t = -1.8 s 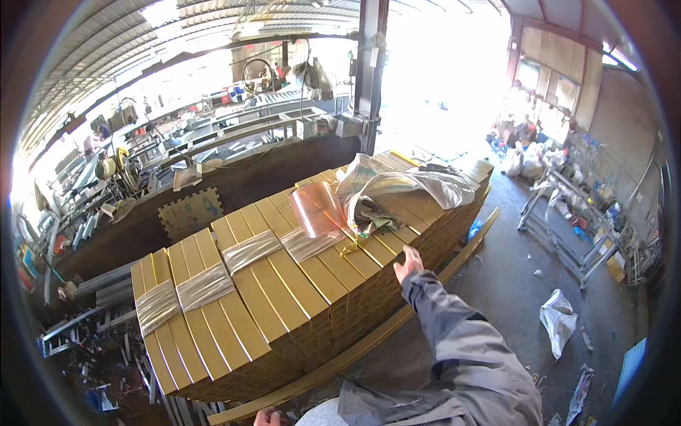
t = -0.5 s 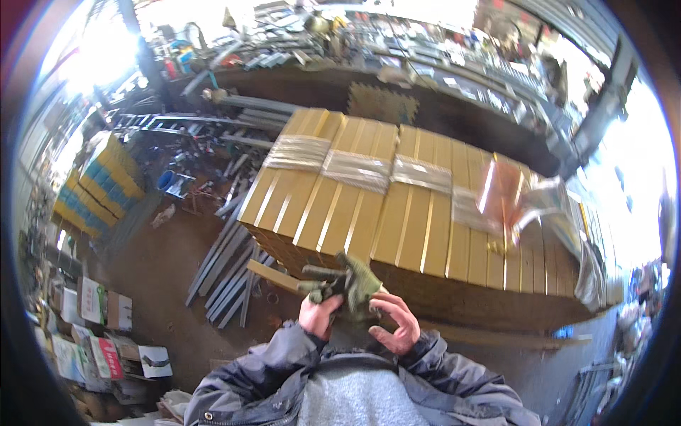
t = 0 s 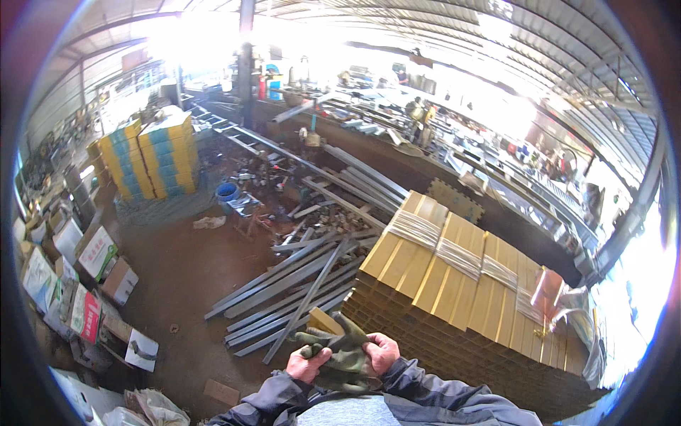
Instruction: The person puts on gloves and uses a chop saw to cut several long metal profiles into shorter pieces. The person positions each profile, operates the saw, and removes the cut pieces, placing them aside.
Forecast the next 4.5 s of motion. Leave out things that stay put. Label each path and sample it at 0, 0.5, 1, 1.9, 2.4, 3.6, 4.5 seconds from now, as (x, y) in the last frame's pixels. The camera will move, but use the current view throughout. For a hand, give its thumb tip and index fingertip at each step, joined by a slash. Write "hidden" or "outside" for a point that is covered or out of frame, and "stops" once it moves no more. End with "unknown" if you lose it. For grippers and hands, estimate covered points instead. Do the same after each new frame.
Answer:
left hand: (328, 352)/(326, 353) (189, 350)/(195, 345) (152, 297)/(156, 296) (107, 241)/(107, 240) (120, 204)/(122, 202) (202, 165)/(206, 167) (236, 137)/(240, 141)
right hand: (362, 344)/(359, 340) (226, 315)/(224, 315) (160, 292)/(160, 293) (111, 256)/(113, 261) (129, 212)/(130, 217) (187, 160)/(190, 163) (217, 141)/(220, 145)

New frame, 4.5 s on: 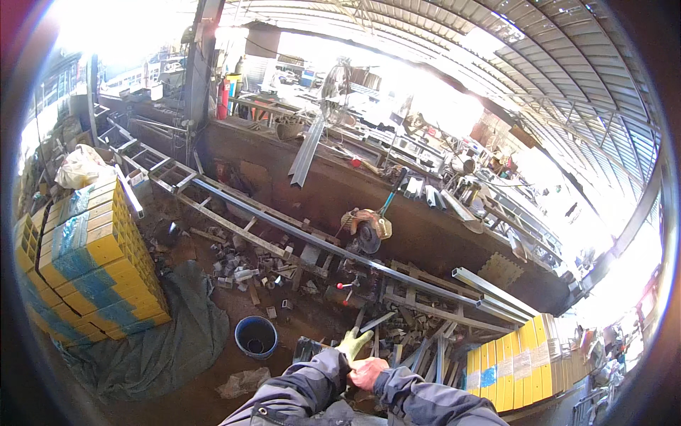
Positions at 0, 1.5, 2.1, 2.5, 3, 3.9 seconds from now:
left hand: (369, 334)/(362, 326) (369, 361)/(363, 350) (346, 354)/(344, 357) (334, 361)/(333, 363) (356, 355)/(358, 357) (416, 337)/(412, 338)
right hand: (350, 374)/(353, 372) (362, 345)/(357, 341) (352, 356)/(346, 354) (346, 365)/(346, 361) (362, 359)/(360, 354) (409, 312)/(394, 310)

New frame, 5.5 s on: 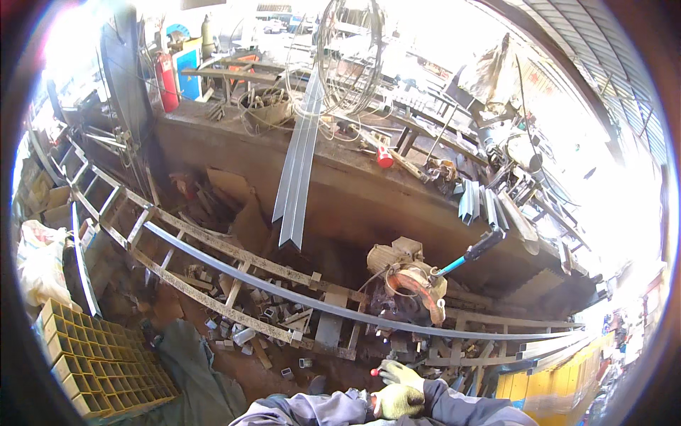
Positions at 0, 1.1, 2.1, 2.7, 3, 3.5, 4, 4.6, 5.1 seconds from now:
long silver square metal tube: (309, 304) (309, 304) (309, 304) (328, 297) (326, 302) (323, 302) (322, 303) (334, 307) (338, 309)
orange chop saw with blue handle: (410, 277) (410, 277) (410, 277) (410, 277) (410, 277) (410, 277) (420, 282) (424, 289) (426, 297)
left hand: (419, 405)/(421, 401) (391, 366)/(386, 359) (382, 366)/(376, 364) (366, 323)/(366, 314) (365, 317)/(367, 312) stops
right hand: (386, 367)/(380, 361) (426, 358)/(417, 359) (397, 377)/(397, 372) (442, 337)/(445, 329) (442, 334)/(443, 325) (490, 260)/(483, 247) (502, 229)/(492, 215) (507, 256)/(501, 249) unknown

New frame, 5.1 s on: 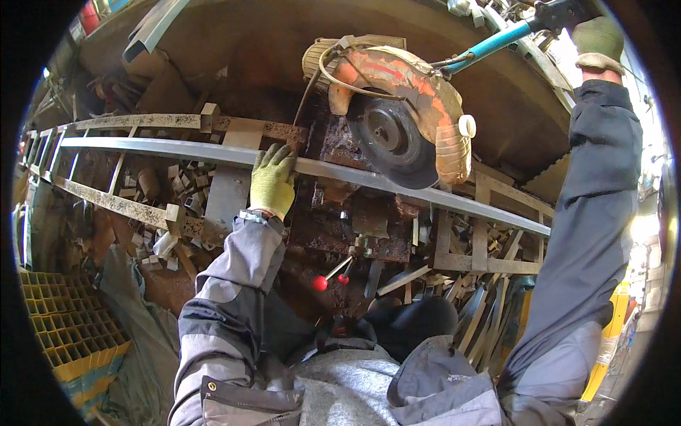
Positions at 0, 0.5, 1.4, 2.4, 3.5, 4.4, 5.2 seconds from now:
long silver square metal tube: (234, 155) (204, 148) stops
orange chop saw with blue handle: (393, 83) (404, 108) (402, 102) (406, 105) (405, 101) (402, 113) (404, 108)
left hand: (291, 172)/(295, 153) (286, 200)/(280, 180) (322, 255)/(320, 246) (314, 246)/(313, 238) stops

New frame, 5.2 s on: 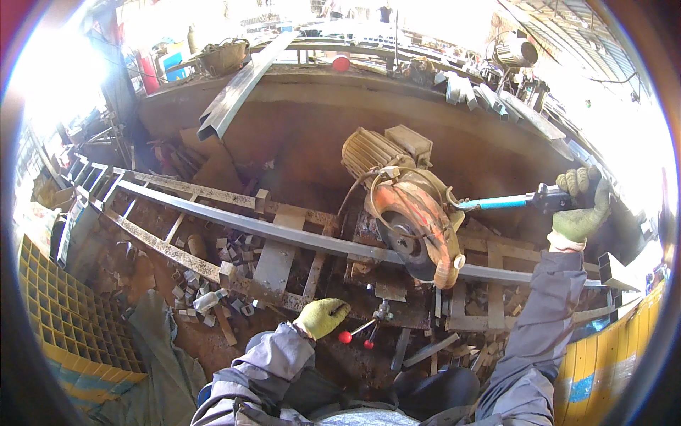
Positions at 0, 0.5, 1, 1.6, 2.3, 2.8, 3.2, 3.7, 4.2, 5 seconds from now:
orange chop saw with blue handle: (413, 207) (412, 207) (407, 206) (411, 207) (399, 173) stops
vise handle with red knobs: (363, 329) (363, 329) (363, 329) (363, 329) (363, 329) (366, 332) (380, 318) (375, 320) (382, 329) (368, 329)
left hand: (348, 310)/(347, 304) (348, 311)/(345, 306) (348, 309)/(345, 304) (354, 313)/(354, 307) (360, 316)/(362, 312) (368, 333)/(372, 330) (369, 342)/(370, 339) (369, 332)/(362, 330) (393, 355)/(385, 350) (310, 239)/(315, 244)
right hand: (607, 186)/(592, 170) (606, 187)/(592, 175) (606, 190)/(593, 185) (595, 157)/(579, 153) outside/(448, 9) (492, 146)/(487, 131) (409, 338)/(407, 332) (381, 335)/(383, 335) (358, 341)/(362, 335) (373, 341)/(366, 331)

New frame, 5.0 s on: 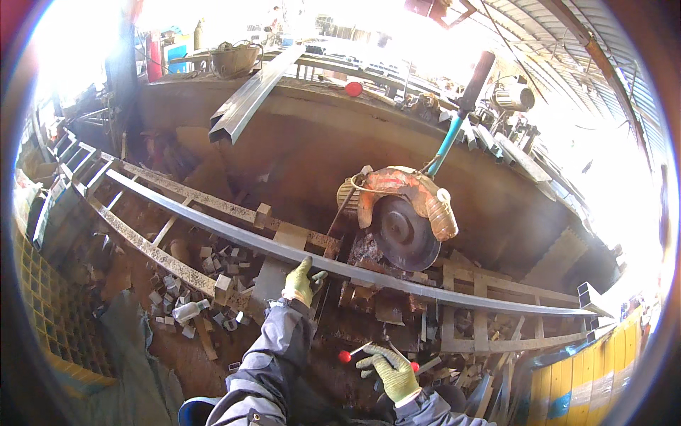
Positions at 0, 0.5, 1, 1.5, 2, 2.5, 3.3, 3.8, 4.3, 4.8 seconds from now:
long silver square metal tube: (253, 242) (269, 243) (288, 267) (292, 268) (263, 274) (224, 288) (132, 142) (222, 92) (334, 187) (299, 216)
vise handle with red knobs: (375, 346) (381, 342) (387, 357) stops
left hand: (310, 258)/(313, 263) (303, 257)/(308, 263) (301, 274)/(309, 277) (256, 254)/(266, 244) (245, 275)/(255, 242) (271, 331)/(269, 270) (188, 240)/(187, 172) (161, 378)/(157, 310) (230, 418)/(225, 400) outside/(191, 412)
right hand: (376, 358)/(368, 350) (369, 354)/(362, 342) (350, 301)/(355, 281) (369, 302)/(373, 277) (362, 313)/(369, 288) (370, 318)/(381, 293) (320, 325)/(328, 297) (322, 346)/(319, 322) (258, 381)/(246, 341) (231, 343)/(229, 331)

